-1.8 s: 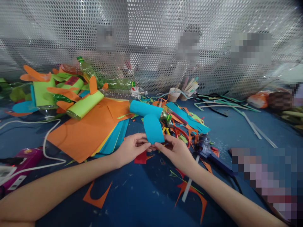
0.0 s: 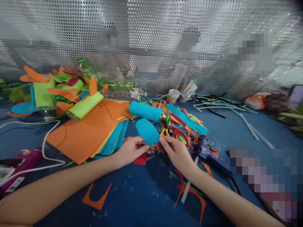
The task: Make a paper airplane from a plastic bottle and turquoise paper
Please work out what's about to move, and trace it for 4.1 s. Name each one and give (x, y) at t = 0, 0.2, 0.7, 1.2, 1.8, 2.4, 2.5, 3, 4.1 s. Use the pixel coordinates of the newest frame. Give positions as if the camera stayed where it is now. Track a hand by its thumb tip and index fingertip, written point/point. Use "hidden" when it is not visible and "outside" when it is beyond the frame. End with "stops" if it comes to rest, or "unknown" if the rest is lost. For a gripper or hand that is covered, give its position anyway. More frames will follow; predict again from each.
turquoise paper wing: (148, 132) (151, 132) (147, 135) (145, 139) (149, 143) (156, 133) (155, 135) (148, 139) (145, 136)
left hand: (152, 147)/(154, 147) (146, 141)/(153, 143) (147, 136)/(150, 138) (151, 143)/(149, 139) (151, 144)/(148, 152) (145, 138)/(145, 124) (145, 136)/(148, 128) (148, 142)/(151, 129) (145, 139)/(147, 125)
right hand: (160, 138)/(157, 145) (163, 136)/(163, 145) (156, 145)/(161, 141) (155, 147)/(157, 140) (161, 145)/(158, 142) (162, 136)/(163, 139) (162, 136)/(163, 139) (164, 137)/(165, 136) (166, 133)/(168, 131)

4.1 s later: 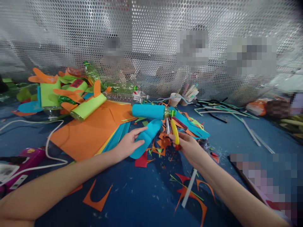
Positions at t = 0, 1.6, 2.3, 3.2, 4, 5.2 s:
turquoise paper wing: (146, 138) (138, 128) (140, 127) (144, 126) hidden (141, 131)
yellow and red scissors: (174, 131) (175, 142) (172, 144) (170, 159) (169, 160) (168, 159)
left hand: (146, 141)/(149, 127) (139, 130)/(141, 115) (142, 129)/(143, 113) (141, 134)/(146, 107) unknown
right hand: (168, 136)/(169, 134) (179, 136)/(161, 140) (170, 142)/(162, 149) (164, 156)/(173, 169) (162, 158)/(170, 170) (159, 157)/(170, 169)

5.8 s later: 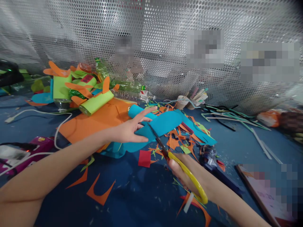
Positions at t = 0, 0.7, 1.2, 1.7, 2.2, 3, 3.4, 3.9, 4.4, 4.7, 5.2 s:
turquoise paper wing: (149, 131) (147, 134) (146, 134) (145, 134) (144, 134) (144, 136) (144, 137) (144, 137) (144, 137) (142, 137) (131, 145)
yellow and red scissors: (174, 162) (173, 165) (173, 166) (173, 166) (172, 166) (172, 167) (172, 168) (172, 167) (173, 166) (174, 165) (177, 136)
left hand: (149, 141)/(155, 109) (147, 144)/(160, 125) (146, 145)/(160, 121) (144, 147)/(160, 119) (143, 146)/(159, 118) (143, 148)/(159, 119) (143, 150)/(159, 121) (143, 150)/(159, 121) (142, 151)/(160, 121) (143, 147)/(155, 119) (143, 148)/(158, 127)
right hand: (167, 161)/(178, 173) (164, 166)/(175, 175) (168, 167)/(173, 177) (170, 167)/(172, 177) (169, 168)/(174, 177) (171, 168)/(174, 182) (173, 170)/(173, 183) (172, 167)/(172, 181) unknown

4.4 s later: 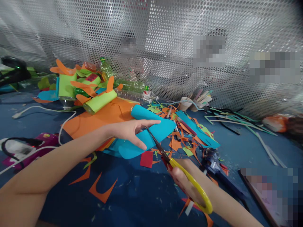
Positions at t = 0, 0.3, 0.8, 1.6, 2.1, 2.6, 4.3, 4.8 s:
turquoise paper wing: (147, 137) (145, 137) (134, 145) (135, 160) (141, 145) hidden (140, 137) (140, 137)
turquoise paper wing half: hidden hidden (159, 136) (158, 164) (162, 151) stops
yellow and red scissors: (177, 167) (178, 166) (180, 138) (182, 137) stops
small orange paper piece: hidden hidden hidden hidden hidden hidden (190, 129) (183, 134)
left hand: (145, 151)/(163, 122) (146, 147)/(158, 119) (146, 148)/(161, 128) (148, 164)/(167, 150) (149, 140)/(152, 138) (153, 143)/(156, 141) unknown

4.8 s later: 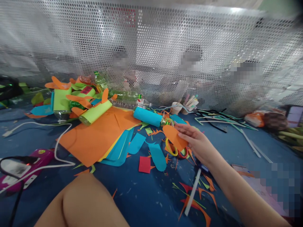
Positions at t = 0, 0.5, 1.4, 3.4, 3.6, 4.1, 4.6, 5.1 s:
yellow and red scissors: (174, 146) (174, 146) (174, 146) (181, 166) (174, 166) (169, 158) stops
small orange paper piece: (175, 137) (171, 147) (161, 168) (145, 149) (143, 142) (146, 136) stops
right hand: (178, 133)/(176, 126) (165, 159)/(157, 157) (171, 173)/(167, 173) (183, 174)/(173, 165) (175, 173)/(169, 170) (166, 161)/(168, 168) (166, 164)/(163, 165) (163, 165)/(173, 169)

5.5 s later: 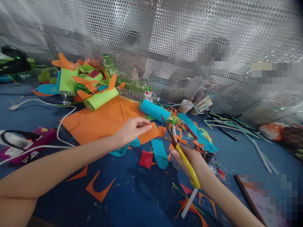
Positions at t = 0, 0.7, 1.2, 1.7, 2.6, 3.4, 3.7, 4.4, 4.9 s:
yellow and red scissors: (179, 151) (174, 139) (174, 139) (174, 139) (184, 148) (185, 158) (184, 157) (183, 155) (183, 154)
small orange paper piece: (149, 133) (162, 151) (167, 152) (164, 145) (153, 128) (157, 128) (156, 128) stops
left hand: (152, 127)/(152, 127) (157, 151)/(157, 147) (151, 152)/(155, 142) (159, 145)/(158, 146) (150, 127)/(151, 127) (154, 126)/(159, 125) (153, 126)/(157, 124) (152, 125)/(155, 125) (152, 125)/(154, 126)
right hand: (170, 150)/(178, 160) (167, 153)/(167, 152) (171, 149)/(172, 149) (172, 145)/(172, 150) (177, 154)/(179, 159) (178, 163)/(177, 165) (177, 161)/(181, 168) (174, 159)/(182, 166) (173, 157)/(185, 165)

